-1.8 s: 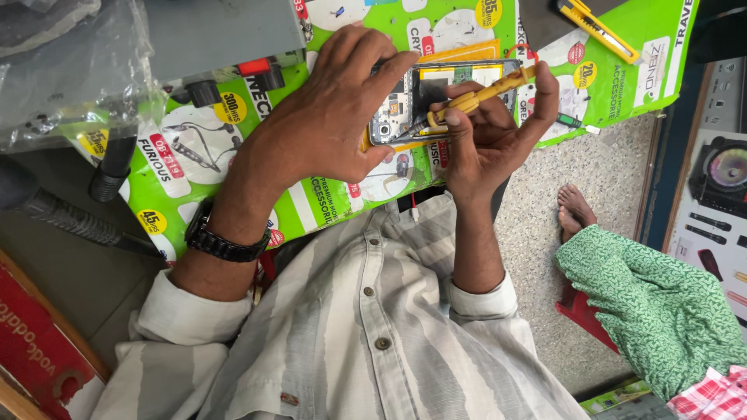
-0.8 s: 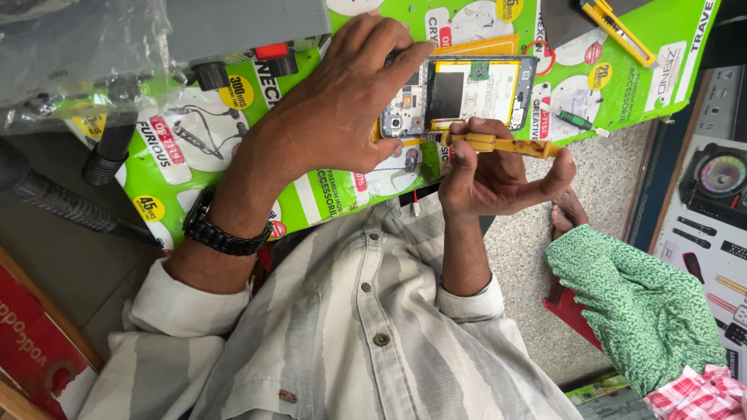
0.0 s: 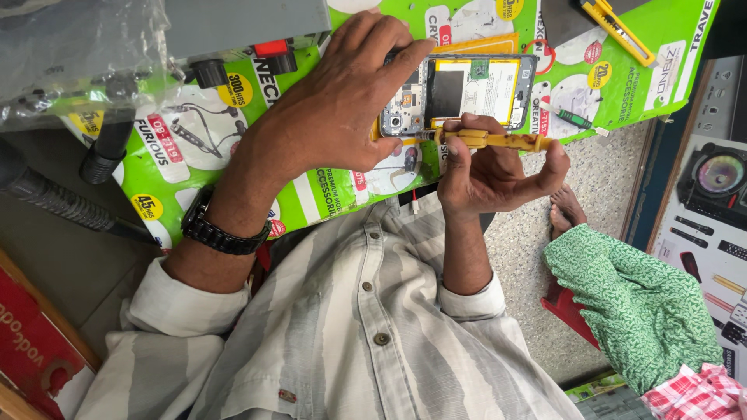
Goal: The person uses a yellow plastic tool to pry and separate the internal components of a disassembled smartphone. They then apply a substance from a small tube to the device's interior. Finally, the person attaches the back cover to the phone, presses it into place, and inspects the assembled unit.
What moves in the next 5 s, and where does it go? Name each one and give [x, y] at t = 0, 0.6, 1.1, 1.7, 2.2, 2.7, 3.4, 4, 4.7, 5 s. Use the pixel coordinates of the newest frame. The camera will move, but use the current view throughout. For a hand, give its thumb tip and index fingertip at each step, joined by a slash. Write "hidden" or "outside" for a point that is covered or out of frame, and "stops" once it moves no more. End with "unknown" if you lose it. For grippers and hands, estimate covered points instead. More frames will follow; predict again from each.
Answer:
yellow screwdriver: [483, 139] [488, 131] [493, 122] [489, 106] [491, 108] [489, 111] [450, 156] [435, 152] [449, 153] [437, 155]
right hand: [457, 136]/[556, 143] [461, 128]/[564, 129] [466, 117]/[570, 113] [465, 97]/[567, 88] [466, 102]/[567, 97] [466, 105]/[567, 105] [413, 159]/[475, 170] [432, 161]/[453, 166] [444, 169]/[490, 164] [431, 191]/[470, 167]

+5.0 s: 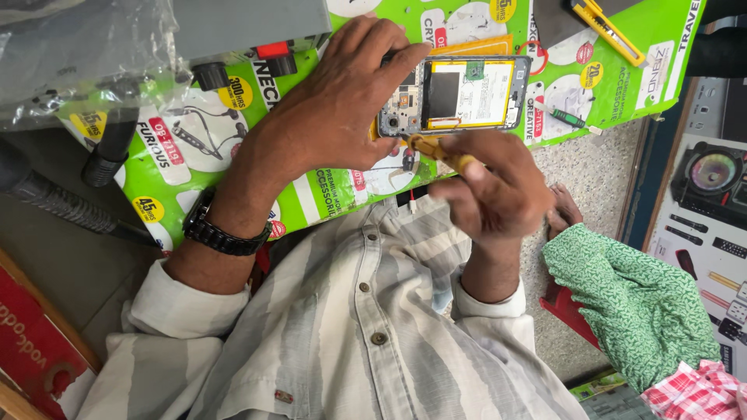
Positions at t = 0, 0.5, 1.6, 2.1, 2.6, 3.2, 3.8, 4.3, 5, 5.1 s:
yellow screwdriver: [439, 153] [447, 152] [449, 163] [453, 172] [457, 146] [457, 155] [441, 163] [448, 166] outside outside
right hand: [433, 189]/[472, 164] [445, 178]/[485, 162] [418, 169]/[484, 167] [424, 166]/[483, 171] [444, 152]/[500, 134] [439, 157]/[487, 146] [406, 164]/[472, 156] [436, 157]/[473, 155] [497, 10]/outside outside

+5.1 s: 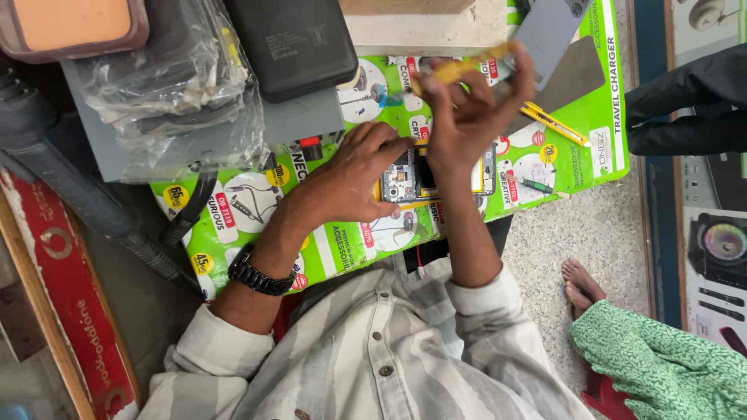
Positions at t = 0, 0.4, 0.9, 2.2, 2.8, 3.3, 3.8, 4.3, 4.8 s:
yellow screwdriver: [458, 69] [393, 71] [394, 73] [442, 136] stops
opened smartphone with exposed battery: [427, 171] [456, 168] [457, 169] [418, 169] stops
left hand: [393, 212]/[413, 142] [395, 213]/[401, 156] [396, 210]/[397, 160] [397, 211]/[407, 115] [397, 210]/[410, 121] stops
right hand: [433, 83]/[517, 53] [378, 90]/[431, 35] [378, 91]/[432, 36] [423, 145]/[482, 104] [415, 146]/[474, 100] [419, 147]/[479, 104] [419, 148]/[479, 105] [421, 147]/[479, 104] [420, 149]/[478, 110]

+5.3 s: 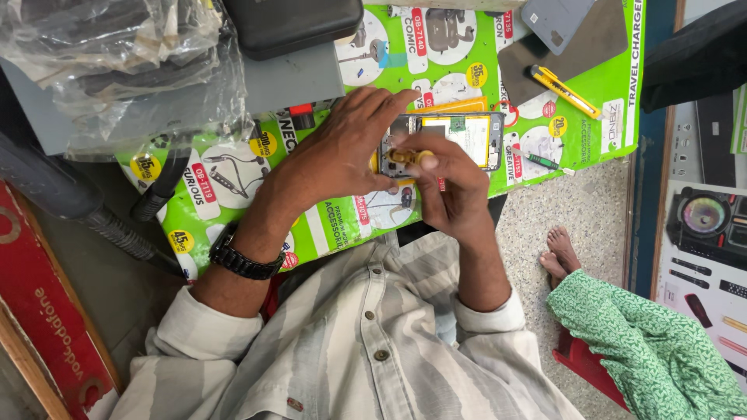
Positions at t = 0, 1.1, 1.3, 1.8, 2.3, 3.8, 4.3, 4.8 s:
yellow screwdriver: [410, 157] [424, 156] [420, 153] [430, 158] [413, 165] [444, 51] [467, 48] [488, 60]
left hand: [394, 188]/[414, 92] [396, 192]/[420, 107] [398, 191]/[418, 106] [407, 187]/[426, 108] [342, 278]/[347, 259] [373, 185]/[355, 184] [384, 152]/[376, 150] [408, 92]/[413, 77]
right hand: [409, 168]/[426, 155] [412, 158]/[456, 147] [422, 163]/[445, 138] [421, 167]/[445, 142] [403, 173]/[426, 155] [410, 61]/[485, 41] [439, 57]/[535, 33] [457, 72]/[554, 42]

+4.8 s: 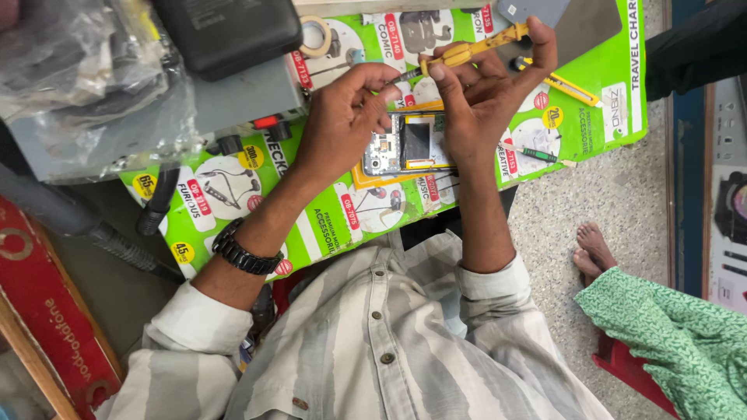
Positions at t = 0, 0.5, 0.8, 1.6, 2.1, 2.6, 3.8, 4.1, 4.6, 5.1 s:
yellow screwdriver: [467, 51] [479, 56] [482, 56] [471, 61] [474, 63] [469, 64] [442, 128] [416, 159] [408, 156] [406, 154]
left hand: [391, 91]/[395, 76] [385, 89]/[395, 59] [397, 95]/[401, 71] [394, 98]/[389, 94] [393, 98]/[392, 96] [393, 99]/[392, 97] [372, 103]/[388, 70] [372, 104]/[391, 75] [372, 102]/[394, 74] [382, 107]/[380, 87]
right hand: [437, 67]/[532, 26] [447, 69]/[545, 34] [449, 68]/[548, 28] [438, 75]/[533, 40] [440, 75]/[535, 44] [436, 77]/[529, 45] [417, 143]/[490, 107] [399, 167]/[443, 146] [410, 163]/[433, 155] [403, 162]/[424, 146]

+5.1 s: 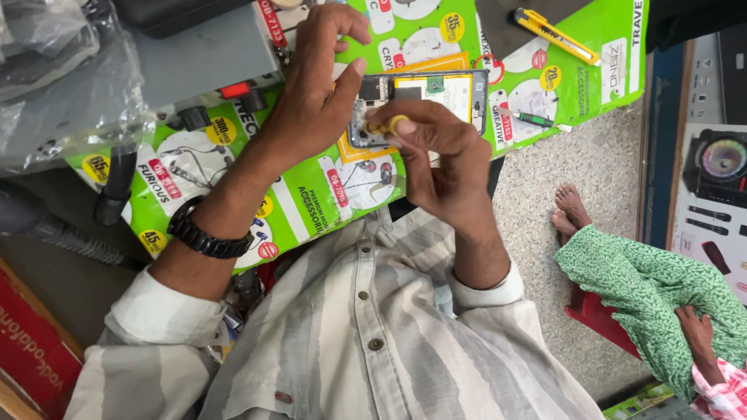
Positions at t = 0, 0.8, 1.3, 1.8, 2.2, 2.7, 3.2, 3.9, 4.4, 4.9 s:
yellow screwdriver: [390, 125] [389, 124] [390, 126] [398, 122] [391, 115] [404, 116] [400, 130] [399, 128] [394, 127] outside
left hand: [359, 68]/[357, 43] [347, 89]/[374, 42] [343, 87]/[373, 43] [341, 88]/[375, 45] [338, 88]/[375, 48] [346, 88]/[377, 56] [346, 87]/[379, 60] [338, 89]/[376, 62] [343, 87]/[375, 62] [348, 82]/[385, 51]
right hand: [386, 134]/[412, 116] [371, 136]/[410, 112] [376, 138]/[403, 99] [384, 127]/[417, 110] [393, 136]/[421, 113] [390, 136]/[429, 109] [377, 142]/[412, 122] [391, 140]/[429, 117] [387, 136]/[409, 115] [520, 39]/outside

